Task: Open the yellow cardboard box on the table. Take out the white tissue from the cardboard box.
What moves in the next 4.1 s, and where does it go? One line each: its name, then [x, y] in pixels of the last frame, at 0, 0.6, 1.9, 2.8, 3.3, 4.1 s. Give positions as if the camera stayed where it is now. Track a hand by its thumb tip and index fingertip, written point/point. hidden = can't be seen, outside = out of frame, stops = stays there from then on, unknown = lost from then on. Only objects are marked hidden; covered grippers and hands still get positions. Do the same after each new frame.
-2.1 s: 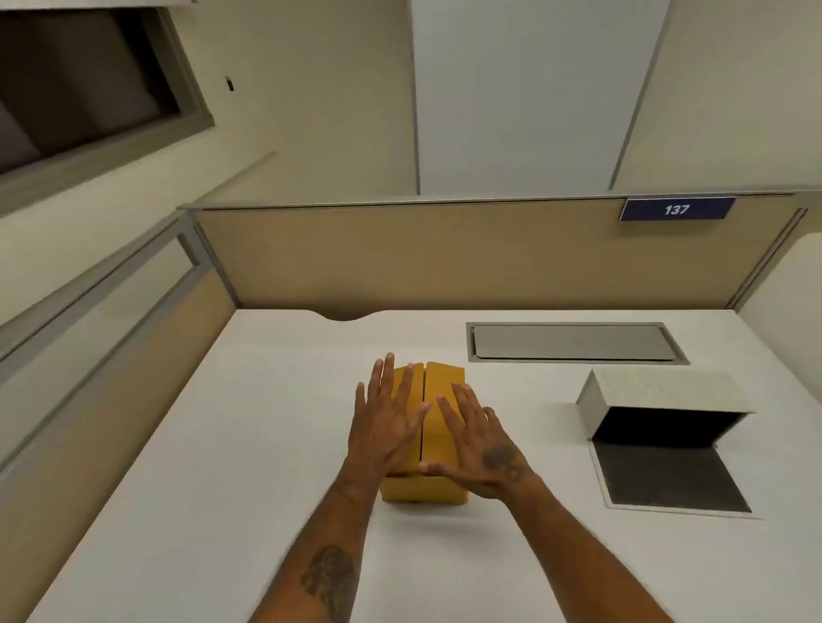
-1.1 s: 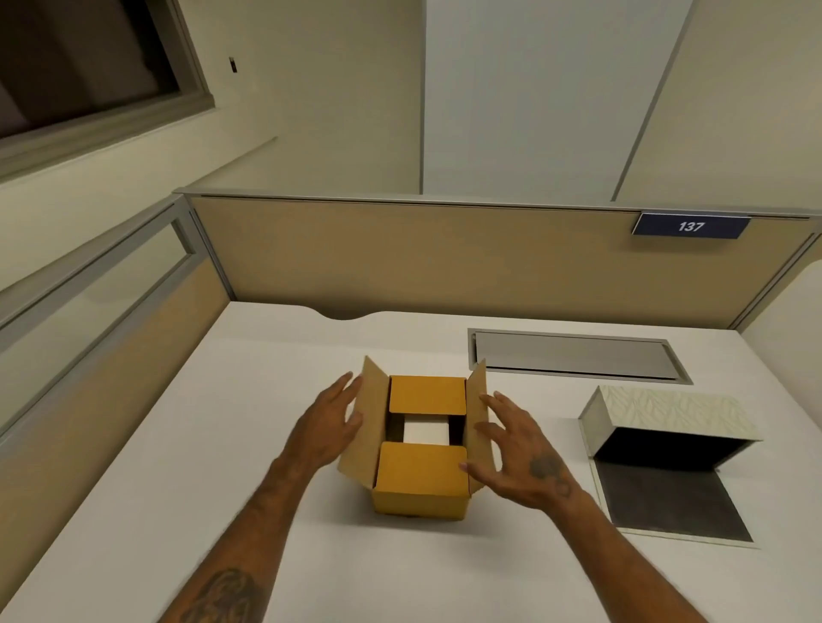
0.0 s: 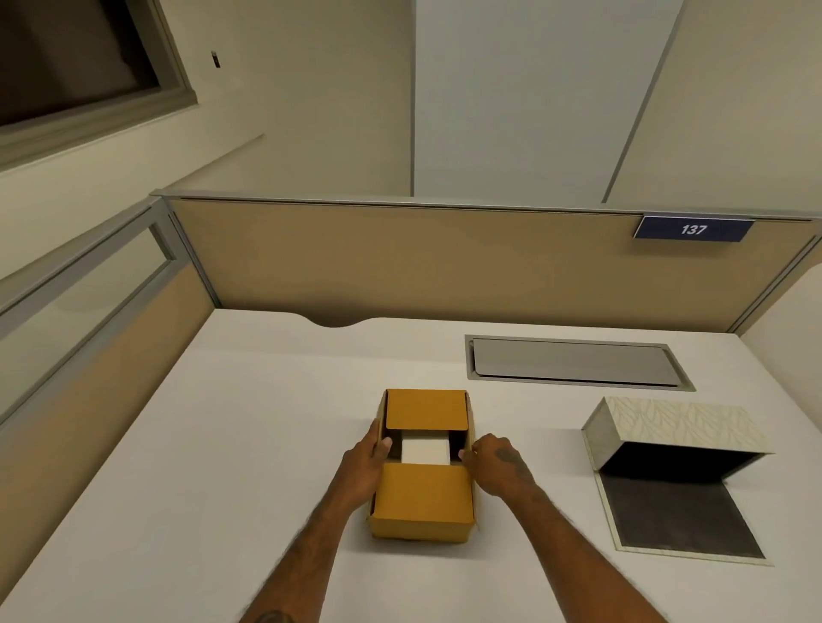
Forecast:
left hand: [391, 433]/[381, 414] [418, 525]/[409, 453] [385, 544]/[405, 530] [402, 456]/[378, 417] [388, 464]/[375, 417] [385, 470]/[375, 426]
right hand: [461, 447]/[473, 461] [443, 425]/[435, 389] [449, 400]/[448, 397] [415, 440]/[447, 423] [420, 447]/[433, 456] [409, 448]/[427, 453]

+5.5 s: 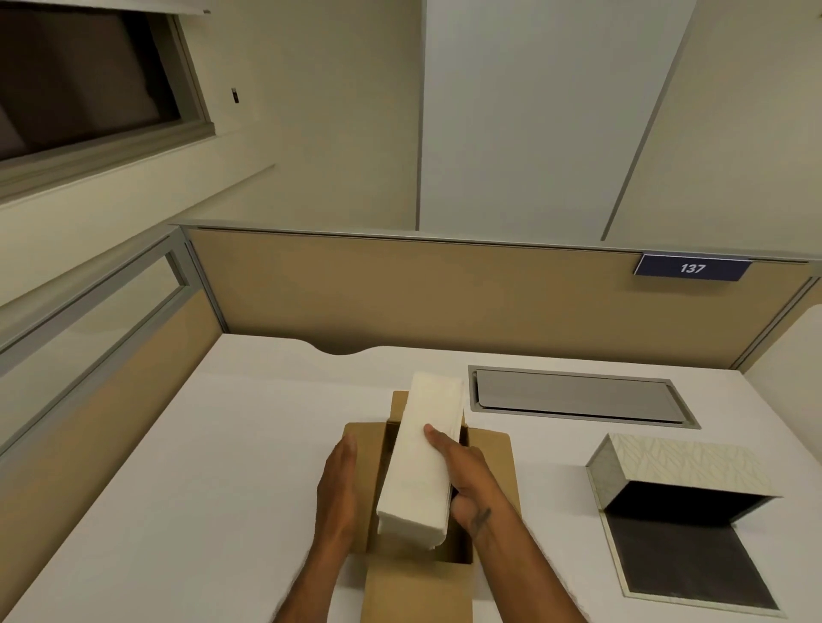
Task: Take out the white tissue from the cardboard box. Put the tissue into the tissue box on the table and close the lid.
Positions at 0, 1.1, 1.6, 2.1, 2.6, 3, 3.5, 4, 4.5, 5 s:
stack of white tissues: [421, 456] [665, 465] [810, 545] [775, 544] [743, 553] [722, 538] [715, 536] [715, 534] [715, 534] [726, 540]
left hand: [351, 438]/[346, 433] [612, 476]/[573, 461] [719, 518]/[688, 515] [683, 506]/[664, 514] [669, 528]/[652, 535] [652, 514]/[636, 518] [646, 516]/[624, 508] [641, 515]/[617, 509] [641, 515]/[614, 509] [633, 440]/[597, 425]
right hand: [425, 434]/[424, 440] [683, 435]/[669, 442] outside outside/[819, 537] [809, 551]/[773, 541] [782, 535]/[752, 529] [773, 539]/[752, 528] [776, 538]/[757, 526] [774, 537]/[753, 526] [786, 454]/[776, 442]

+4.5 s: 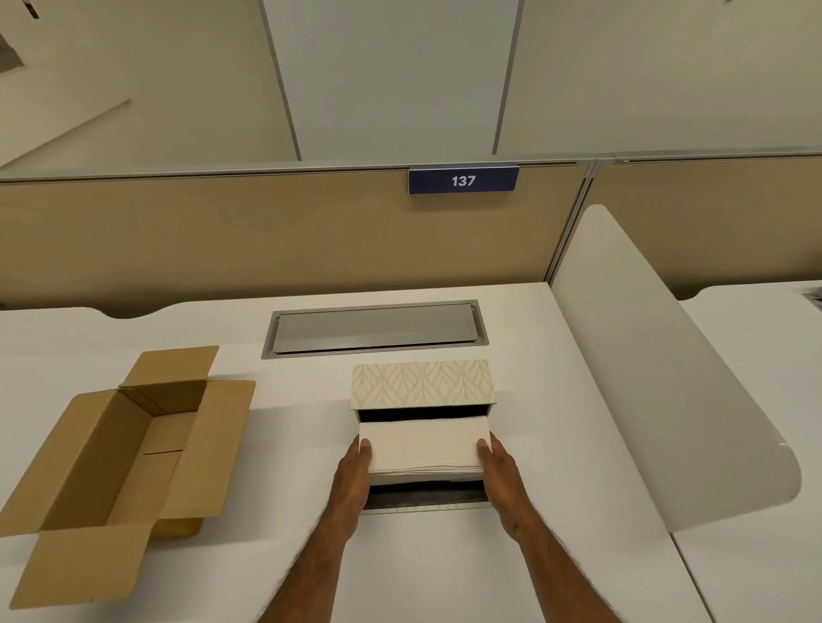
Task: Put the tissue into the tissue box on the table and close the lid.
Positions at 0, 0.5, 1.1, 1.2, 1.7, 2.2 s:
cream patterned tissue box: [424, 405] [424, 403] [422, 415] [422, 421] [425, 450] [425, 465]
left hand: [366, 441]/[361, 437] [358, 371]/[343, 359] [375, 395]/[371, 376] [375, 404]/[372, 383] [374, 460]/[377, 416] [369, 514]/[380, 458]
right hand: [482, 441]/[485, 432] [491, 364]/[502, 352] [471, 399]/[480, 365] [475, 407]/[481, 371] [484, 466]/[481, 421] [486, 500]/[483, 453]

